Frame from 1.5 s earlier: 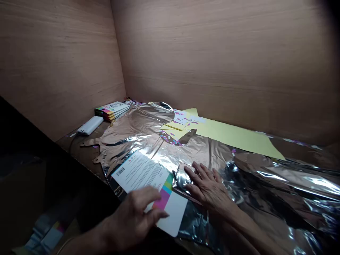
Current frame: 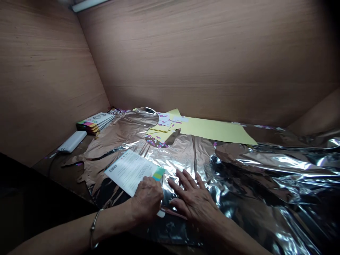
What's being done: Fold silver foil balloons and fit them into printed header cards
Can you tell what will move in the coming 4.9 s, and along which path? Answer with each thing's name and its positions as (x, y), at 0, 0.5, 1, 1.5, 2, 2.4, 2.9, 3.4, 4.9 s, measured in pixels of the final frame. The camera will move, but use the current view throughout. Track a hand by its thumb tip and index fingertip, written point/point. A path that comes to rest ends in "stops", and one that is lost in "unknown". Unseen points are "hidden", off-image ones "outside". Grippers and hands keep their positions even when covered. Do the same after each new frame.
printed card packet with rainbow flap: (135, 177) (130, 181) (136, 185) (135, 184) (138, 186) (139, 187) (133, 188) (134, 194) (143, 193)
thin pink straw: (173, 213) (173, 213) (173, 213) (162, 209) (153, 205) (137, 207) hidden hidden hidden
left hand: (156, 199)/(155, 193) (148, 180)/(147, 182) (132, 171)/(135, 163) (132, 171)/(135, 164) (133, 173)/(132, 163) (133, 172)/(131, 162) (133, 174)/(132, 162) (133, 176)/(135, 164) (138, 244)/(144, 220)
right hand: (172, 201)/(168, 181) (156, 192)/(154, 173) (158, 192)/(154, 177) (150, 187)/(151, 186) (179, 191)/(184, 195) (157, 187)/(163, 192) (148, 190)/(145, 187) (145, 192)/(150, 191) (152, 235)/(152, 208)

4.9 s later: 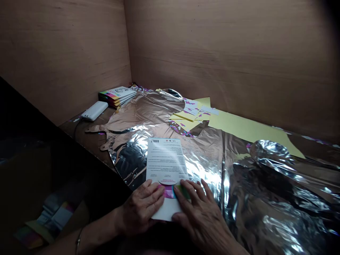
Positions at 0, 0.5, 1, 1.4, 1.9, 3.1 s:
printed card packet with rainbow flap: (166, 174) (166, 168) stops
left hand: (161, 217)/(167, 198) (160, 191)/(165, 185) (161, 190)/(164, 188) (157, 181)/(163, 179) (162, 178)/(167, 174) (168, 181)/(156, 179)
right hand: (174, 213)/(174, 189) (190, 197)/(180, 185) (182, 187)/(176, 187) (180, 191)/(172, 185) (181, 198)/(171, 190) (176, 194)/(171, 186)

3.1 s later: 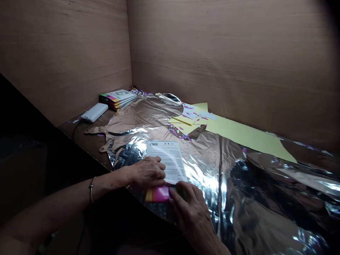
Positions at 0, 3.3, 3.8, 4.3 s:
printed card packet with rainbow flap: (166, 170) (194, 139) stops
right hand: (176, 197)/(170, 189) (138, 142)/(133, 144) (138, 143)/(135, 142) (137, 138)/(134, 133)

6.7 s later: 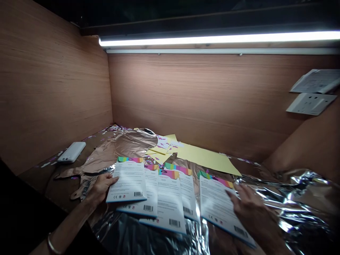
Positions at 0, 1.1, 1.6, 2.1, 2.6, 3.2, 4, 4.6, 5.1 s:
printed card packet with rainbow flap: (222, 206) (217, 189) stops
printed card packet with rainbow flap: (149, 193) (147, 189) (147, 190) (146, 183) stops
printed card packet with rainbow flap: (128, 181) (120, 182) stops
large yellow sticker sheet: (207, 159) (207, 159) (207, 159) (207, 159) (207, 159) (204, 157) (205, 152) (165, 183) (196, 229)
left hand: (121, 179)/(114, 180) (155, 215)/(155, 192) (153, 197)/(152, 181) (147, 170)/(144, 164) (148, 173)/(147, 168) (148, 173)/(146, 167) (147, 170)/(145, 162) (148, 179)/(153, 180) (163, 211)/(168, 210)
right hand: (221, 193)/(222, 182) (178, 219)/(174, 201) (176, 204)/(173, 193) unknown

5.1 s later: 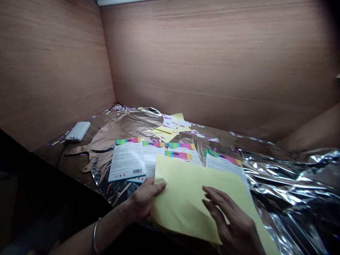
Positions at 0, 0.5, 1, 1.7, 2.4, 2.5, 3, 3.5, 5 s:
large yellow sticker sheet: (205, 202) (224, 218) (224, 218) (225, 217) (224, 218) (224, 217) (218, 216) (222, 212) (222, 215)
left hand: (169, 185)/(173, 184) (173, 187)/(172, 182) (193, 239)/(188, 194) (191, 234)/(189, 194) (191, 233)/(189, 194) (191, 235)/(188, 194) (190, 237)/(188, 193) (186, 234)/(190, 193) (171, 195)/(184, 188)
right hand: (208, 204)/(202, 191) (199, 221)/(195, 207) (194, 214)/(186, 205) (188, 204)/(187, 211) (187, 203)/(187, 212) (189, 205)/(189, 214) (228, 173)/(232, 180) (226, 150)/(227, 153) (200, 209)/(194, 206)

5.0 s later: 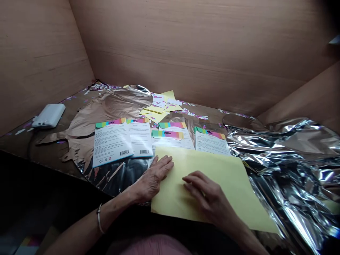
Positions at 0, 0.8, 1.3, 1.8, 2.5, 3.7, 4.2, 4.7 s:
left hand: (161, 174)/(174, 165) (168, 215)/(166, 179) (168, 216)/(166, 179) (168, 215)/(166, 179) (168, 219)/(166, 179) (168, 217)/(165, 178) (154, 204)/(161, 174) (146, 197)/(162, 174)
right hand: (189, 183)/(183, 181) (175, 195)/(166, 193) (170, 191)/(168, 197) (173, 190)/(169, 198) (168, 133)/(170, 136) (166, 134)/(171, 138) (178, 191)/(171, 191) (164, 196)/(157, 194)

